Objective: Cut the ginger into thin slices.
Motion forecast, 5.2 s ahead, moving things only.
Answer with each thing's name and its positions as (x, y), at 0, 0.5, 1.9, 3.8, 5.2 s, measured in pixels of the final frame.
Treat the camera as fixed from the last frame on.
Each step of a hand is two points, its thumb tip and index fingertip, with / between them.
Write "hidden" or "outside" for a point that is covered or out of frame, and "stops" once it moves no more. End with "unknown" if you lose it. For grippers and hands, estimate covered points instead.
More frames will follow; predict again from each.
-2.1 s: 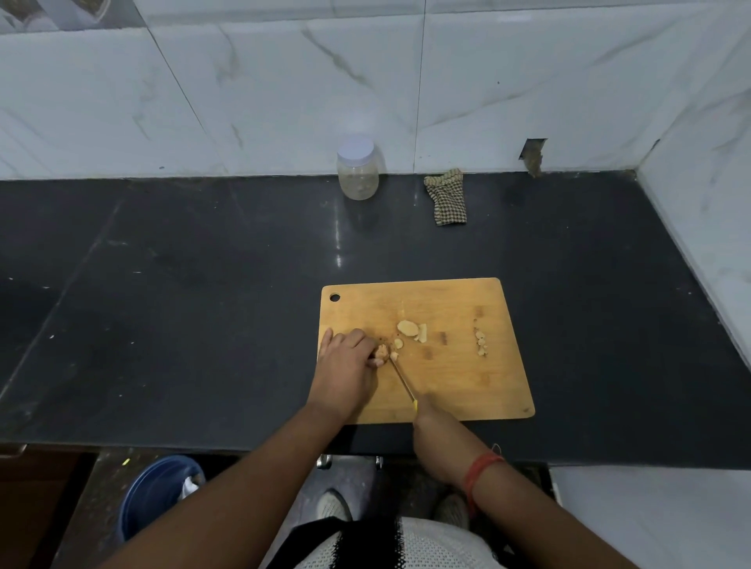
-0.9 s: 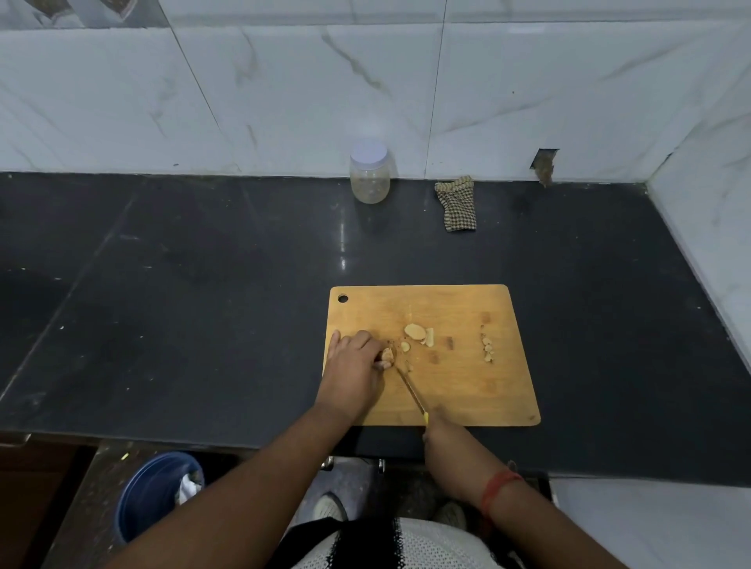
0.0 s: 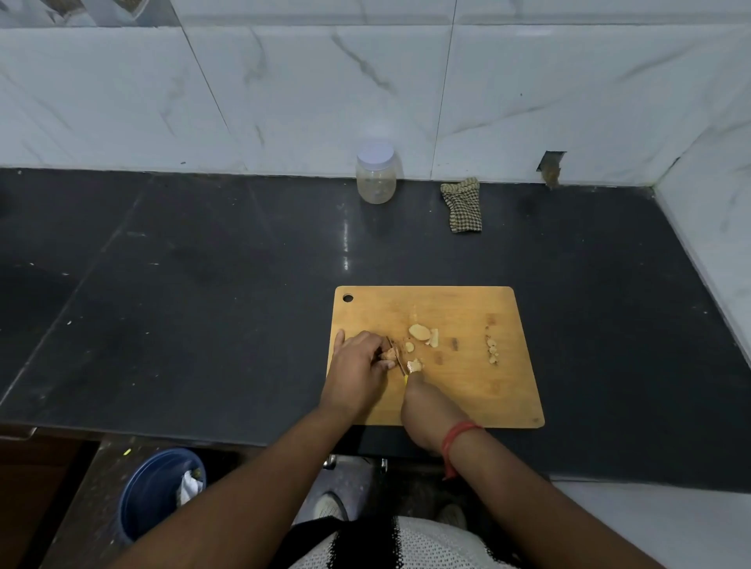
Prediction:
yellow-handled knife: (402, 368) (423, 408) (407, 381) (424, 414) (405, 396)
left hand: (390, 362)/(388, 357) (396, 372)/(392, 365) (390, 368)/(387, 370) stops
right hand: (411, 396)/(412, 373) (435, 438)/(430, 424) (416, 411)/(415, 398) (439, 449)/(435, 431) (416, 473)/(427, 479)

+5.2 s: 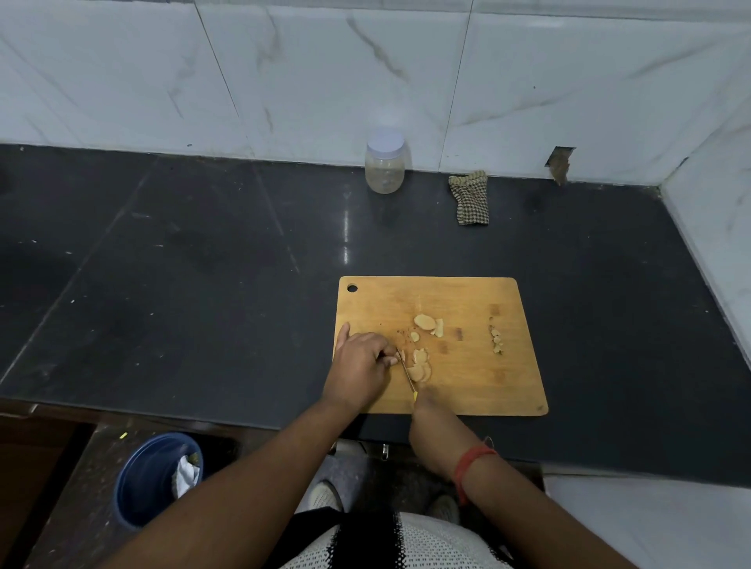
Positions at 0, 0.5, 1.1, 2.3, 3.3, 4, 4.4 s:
yellow-handled knife: (411, 382) (420, 380) (408, 370) (410, 375) (425, 376) (442, 366) (466, 350)
left hand: (393, 356)/(394, 361) (390, 352)/(391, 358) (389, 346)/(388, 352) (389, 350)/(385, 350) (388, 350)/(386, 341) (406, 344)/(400, 341) (434, 373)/(433, 344)
right hand: (420, 457)/(431, 463) (432, 407)/(425, 398) (419, 401)/(415, 393) (417, 399)/(416, 398) (435, 405)/(429, 398) (454, 395)/(450, 386) (463, 370)/(466, 374)

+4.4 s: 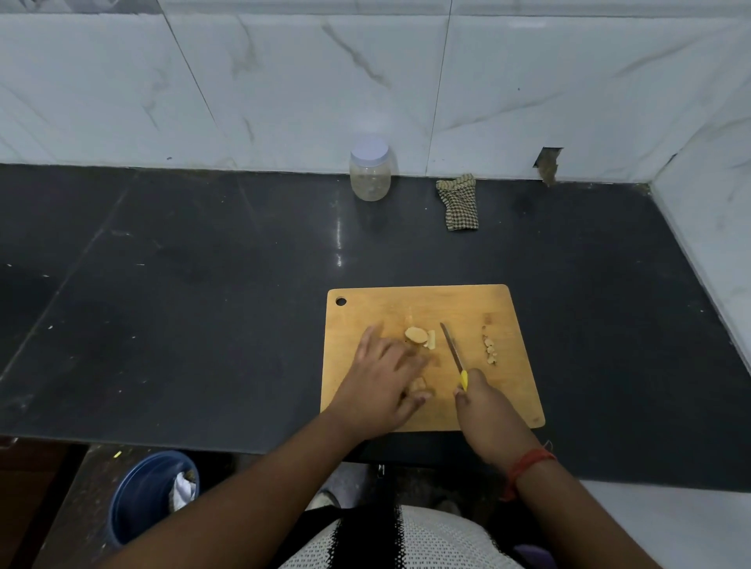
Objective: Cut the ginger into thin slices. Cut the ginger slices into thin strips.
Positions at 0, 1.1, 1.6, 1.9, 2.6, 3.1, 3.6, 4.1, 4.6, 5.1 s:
yellow-handled knife: (459, 364) (478, 360) (462, 357) (456, 363) (454, 360) (448, 366) (441, 369) (419, 377) (432, 377) (426, 369)
small round ginger slice: (408, 351) (408, 351) (408, 351) (408, 351) (408, 351) (408, 351) (379, 319) (368, 327) hidden hidden
left hand: (427, 389)/(425, 358) (410, 332)/(417, 321) (419, 334)/(437, 324) (390, 314)/(395, 310) (421, 323)/(427, 316) (397, 338)/(397, 328) (377, 313)/(379, 318) (352, 329)/(364, 311) (381, 351)/(373, 321) (380, 352)/(375, 325)
right hand: (457, 386)/(460, 389) (473, 380)/(473, 383) (459, 378)/(461, 384) (454, 382)/(455, 389) (451, 381)/(453, 388) (444, 379)/(450, 394) (438, 385)/(446, 399) (417, 397)/(425, 397) (441, 408)/(436, 390) (435, 405)/(433, 382)

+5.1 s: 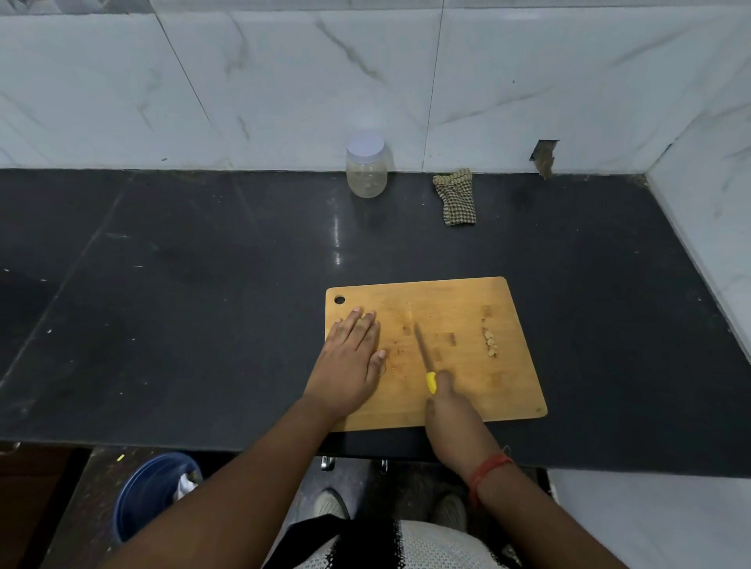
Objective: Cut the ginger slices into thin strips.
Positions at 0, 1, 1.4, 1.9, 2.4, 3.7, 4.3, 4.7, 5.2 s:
yellow-handled knife: (427, 364) (451, 387) (425, 402) (466, 361) (448, 359) (456, 360) (435, 369) stops
left hand: (381, 347)/(375, 321) (379, 347)/(375, 318) (380, 348)/(375, 320) (371, 325)/(382, 316) (399, 323)/(404, 315) (406, 337)/(410, 332) (408, 371)/(412, 347) stops
right hand: (437, 399)/(434, 376) (451, 418)/(452, 400) (431, 433)/(434, 417) (472, 391)/(468, 372) (452, 385)/(451, 376) (456, 379)/(460, 386) (443, 392)/(441, 384) (450, 406)/(445, 382) (446, 403)/(442, 389)

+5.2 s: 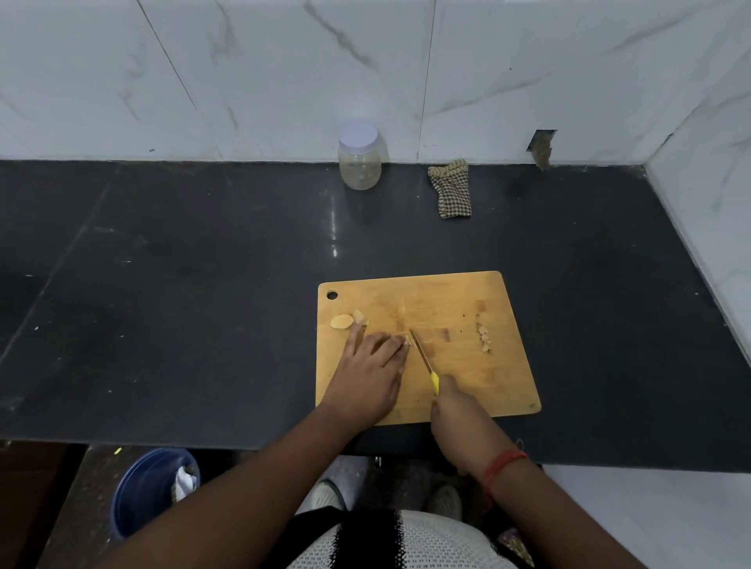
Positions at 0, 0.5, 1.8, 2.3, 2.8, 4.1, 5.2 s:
yellow-handled knife: (429, 367) (424, 371) (444, 375) (430, 382) (437, 376) (437, 380) (430, 384)
narrow ginger slice: (359, 317) (359, 317) (359, 317) (360, 319) (361, 322) (407, 346) (406, 350)
small round ginger slice: (408, 339) (406, 340) (411, 343) (420, 344) (427, 340) stops
left hand: (399, 368)/(404, 344) (400, 368)/(403, 342) (401, 367)/(404, 344) (372, 336)/(375, 318) (362, 323)/(355, 307) (404, 347)/(404, 332) (406, 385)/(402, 347)
right hand: (439, 400)/(435, 386) (435, 404)/(433, 391) (451, 407)/(447, 401) (438, 409)/(434, 402) (439, 406)/(438, 396) (442, 410)/(441, 404) (443, 423)/(442, 406)

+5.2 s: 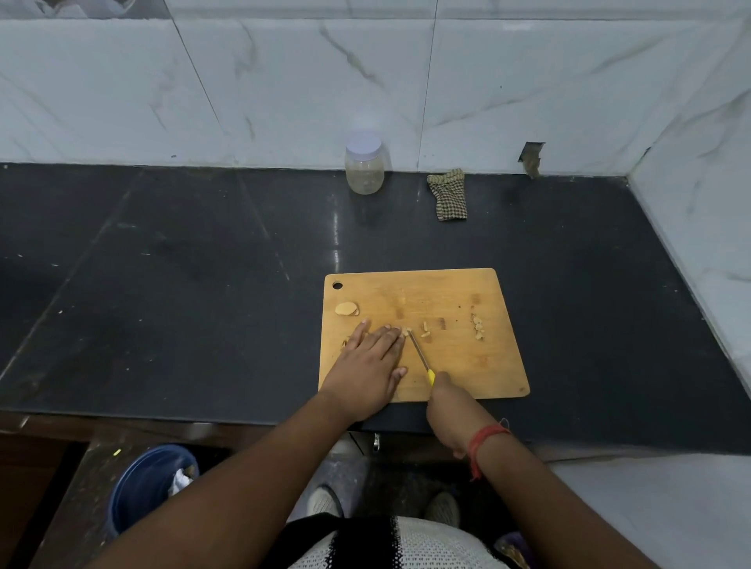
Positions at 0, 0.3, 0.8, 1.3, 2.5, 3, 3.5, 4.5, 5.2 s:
right hand: (438, 399)/(437, 386) (440, 397)/(437, 381) (435, 389)/(436, 378) (446, 401)/(446, 389) (426, 385)/(426, 374) (429, 385)/(431, 373) (420, 371)/(425, 372) (423, 387)/(422, 377) (429, 392)/(425, 386)

